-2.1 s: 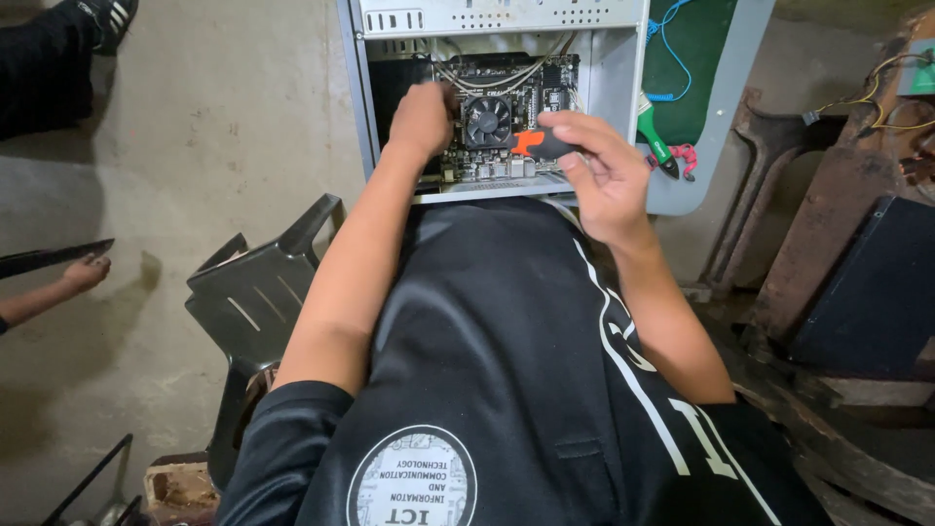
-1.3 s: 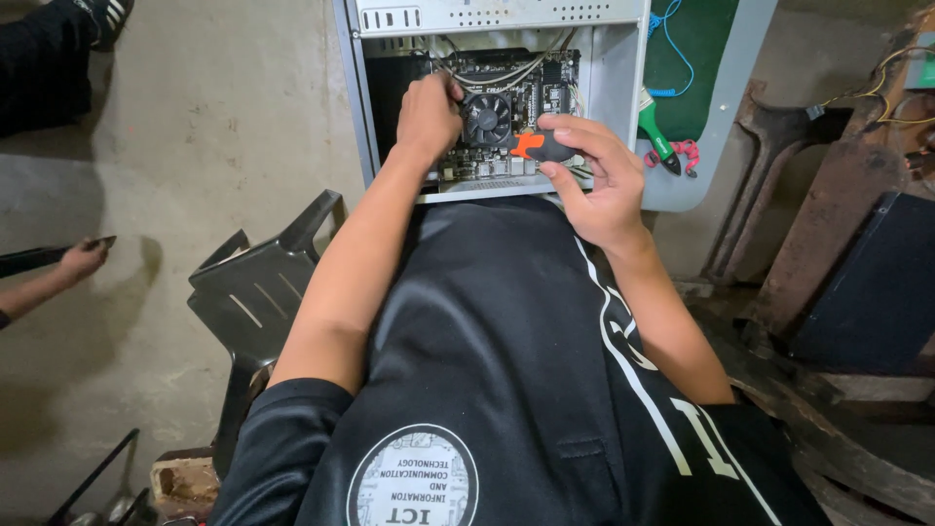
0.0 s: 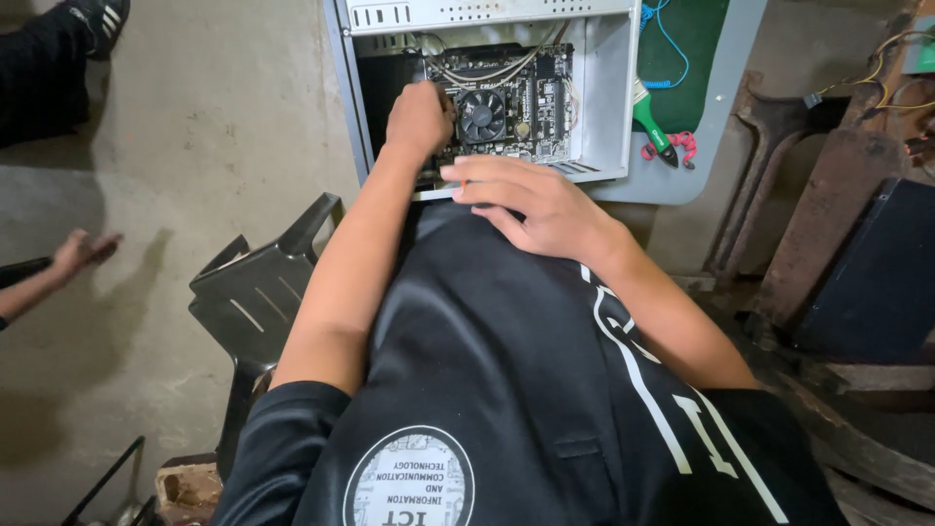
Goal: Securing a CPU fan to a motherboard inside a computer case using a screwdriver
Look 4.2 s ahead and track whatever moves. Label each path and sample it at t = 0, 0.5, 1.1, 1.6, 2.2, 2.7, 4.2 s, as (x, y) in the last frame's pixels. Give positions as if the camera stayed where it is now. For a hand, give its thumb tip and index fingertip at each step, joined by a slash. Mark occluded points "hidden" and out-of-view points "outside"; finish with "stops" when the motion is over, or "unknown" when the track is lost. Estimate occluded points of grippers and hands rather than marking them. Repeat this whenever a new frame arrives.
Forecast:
orange and black screwdriver: (491, 170) (483, 189) (483, 167) (468, 197) (475, 181) (475, 177) (477, 164)
right hand: (477, 203)/(459, 199) (477, 194)/(463, 178) (487, 182)/(481, 159) (469, 199)/(450, 186) (468, 227)/(470, 211) (492, 203)/(484, 200) (492, 186)/(481, 171)

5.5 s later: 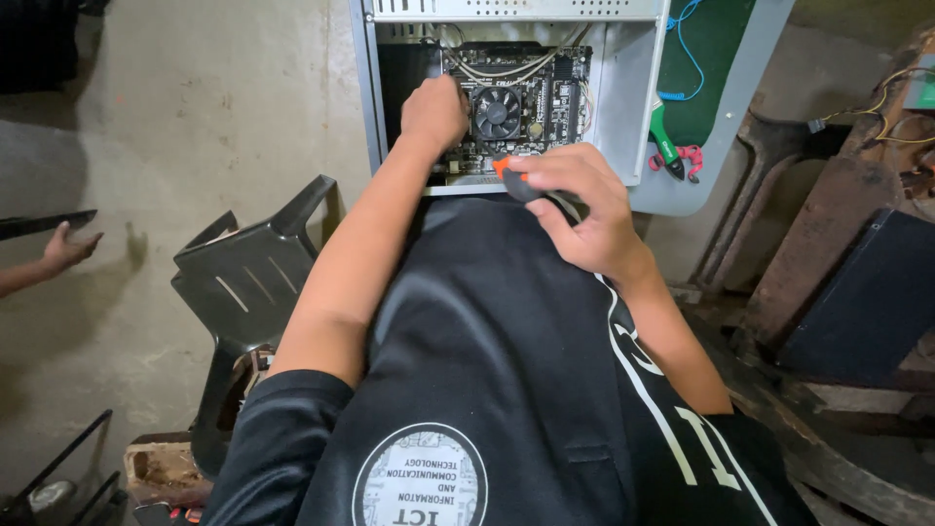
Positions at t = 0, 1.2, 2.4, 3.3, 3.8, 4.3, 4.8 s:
orange and black screwdriver: (510, 174) (513, 165) (625, 106) (625, 137) (625, 137) (619, 144) (604, 114)
left hand: (457, 106)/(452, 115) (455, 106)/(456, 116) (443, 113)/(455, 115) (445, 113)/(461, 120) (477, 156)/(477, 80) (480, 148)/(476, 90) (467, 151)/(464, 84)
right hand: (531, 194)/(532, 180) (518, 201)/(531, 179) (646, 131)/(673, 108) (650, 136)/(657, 102) (625, 138)/(674, 116) (615, 140)/(665, 123) (607, 121)/(648, 118)

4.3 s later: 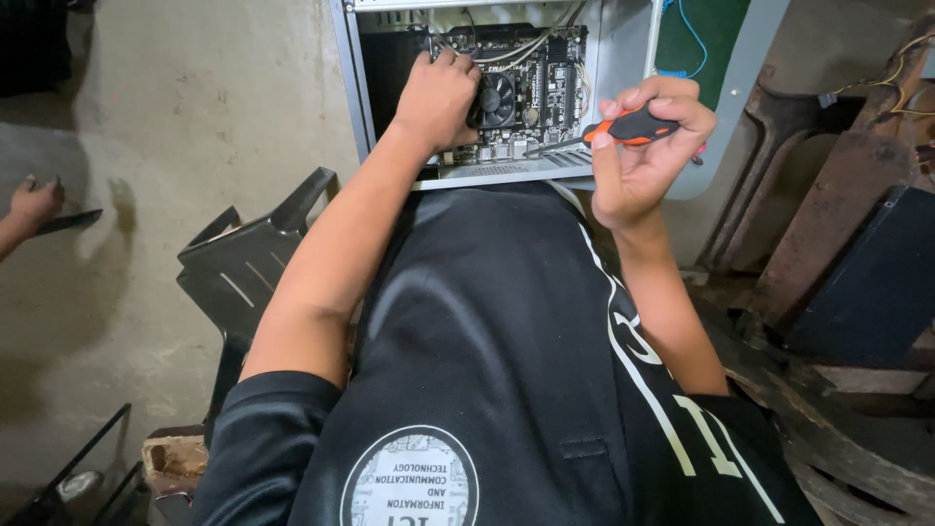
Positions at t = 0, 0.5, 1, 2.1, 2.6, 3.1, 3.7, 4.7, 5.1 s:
orange and black screwdriver: (608, 133) (591, 102) (537, 82) (473, 73) (483, 52) (484, 58) (478, 52) (482, 60) (491, 57)
left hand: (474, 137)/(467, 76) (460, 141)/(454, 71) (445, 123)/(458, 73) (446, 87)/(464, 88) (445, 89)/(461, 85) (409, 53)/(422, 37) (425, 47)/(435, 33) (514, 101)/(486, 35) (498, 85)/(506, 17)
right hand: (604, 129)/(655, 110) (596, 109)/(636, 106) (539, 87)/(573, 81) (462, 81)/(451, 52) (505, 40)/(493, 24) (477, 53)/(494, 41) (492, 48)/(477, 32) (508, 53)/(489, 46) (521, 53)/(490, 35)

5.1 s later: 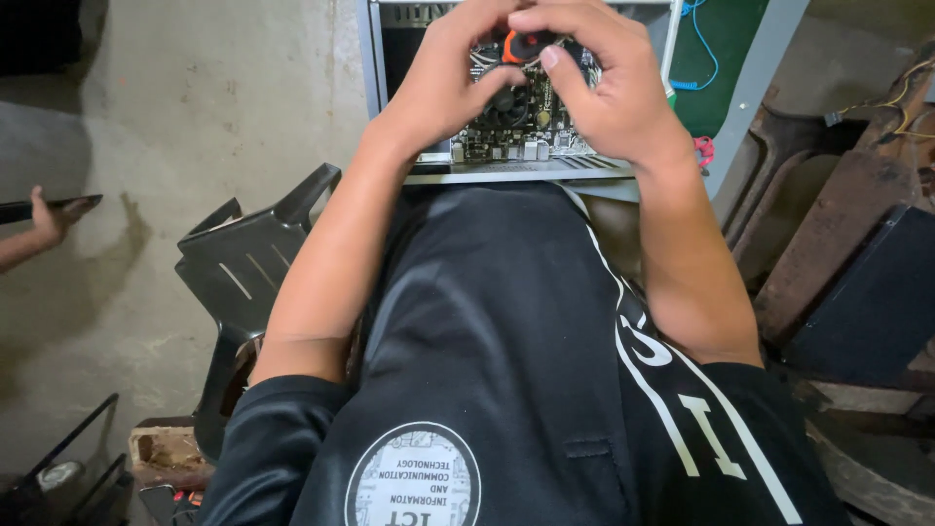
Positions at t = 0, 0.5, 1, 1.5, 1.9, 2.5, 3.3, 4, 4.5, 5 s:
orange and black screwdriver: (517, 48) (527, 47) (520, 52) (512, 69) (511, 62) (515, 67) (498, 55) (500, 52) (509, 45) (583, 30)
left hand: (520, 79)/(534, 9) (516, 65)/(532, 33) (517, 69)/(533, 43) (499, 79)/(530, 53) (502, 75)/(515, 56) (517, 74)/(508, 60) (516, 71)/(529, 17) (509, 83)/(527, 0) (517, 69)/(484, 49) (450, 51)/(468, 23)
right hand: (549, 44)/(520, 24) (523, 64)/(524, 29) (512, 61)/(503, 24) (521, 78)/(485, 43) (529, 65)/(508, 39) (519, 73)/(511, 57) (504, 59)/(491, 38) (508, 51)/(483, 32) (517, 53)/(520, 11) (636, 19)/outside

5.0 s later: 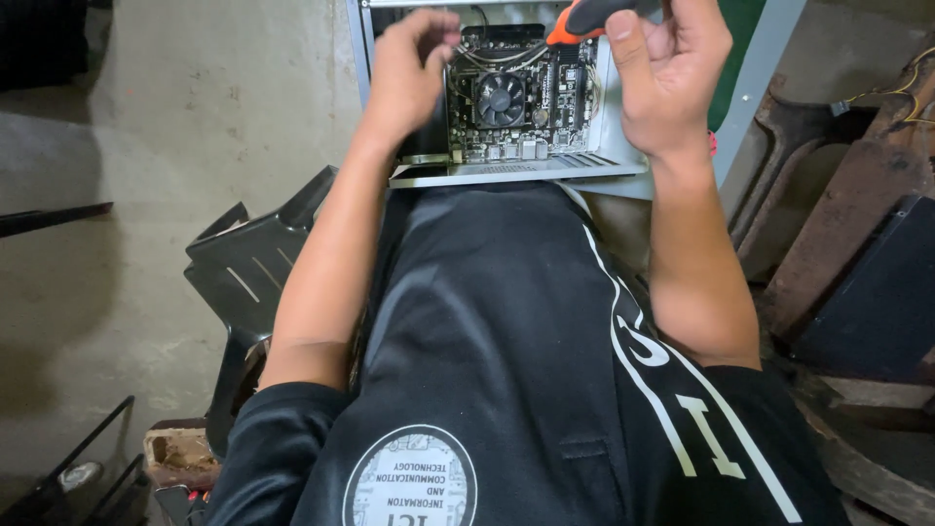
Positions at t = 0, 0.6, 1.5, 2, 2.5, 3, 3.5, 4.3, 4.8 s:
orange and black screwdriver: (570, 29) (597, 30) (626, 44) (668, 67) (678, 76) (658, 57) (623, 49) (596, 59) (599, 61)
left hand: (443, 52)/(459, 24) (474, 109)/(469, 69) (470, 76)/(483, 76) (512, 90)/(466, 50) (480, 142)/(473, 81) (493, 142)/(477, 68) (458, 58)/(459, 31) (474, 78)/(488, 61) (472, 88)/(486, 62)
right hand: (622, 17)/outside (674, 16)/outside (693, 40)/(702, 3) (742, 50)/(741, 10) (753, 54)/(746, 17) (727, 47)/(734, 5) (681, 53)/(690, 11) (642, 62)/(650, 23) (646, 67)/(656, 31)

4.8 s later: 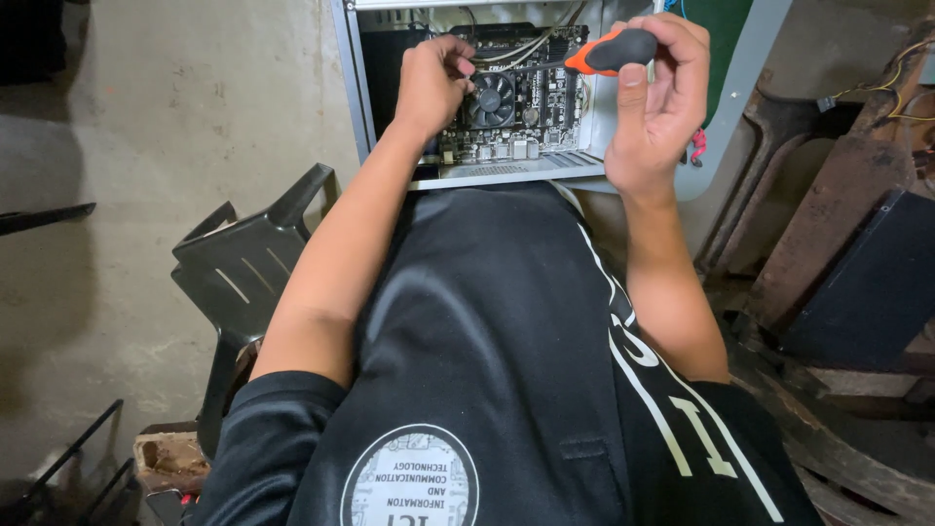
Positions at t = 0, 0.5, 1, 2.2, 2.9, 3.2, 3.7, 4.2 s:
orange and black screwdriver: (589, 58) (567, 71) (557, 73) (565, 57) (568, 60) (566, 55) (568, 54) (560, 55)
left hand: (462, 85)/(475, 58) (470, 80)/(476, 45) (548, 85)/(558, 86) (568, 98)/(593, 13) (579, 96)/(553, 50) (568, 93)/(548, 50) (560, 73)/(595, 39) (547, 83)/(536, 48)
right hand: (635, 64)/(645, 28) (601, 86)/(609, 52) (569, 82)/(562, 63) (585, 68)/(573, 30) (559, 64)/(591, 31) (558, 66)/(585, 19) (580, 68)/(589, 9) (538, 82)/(570, 27)

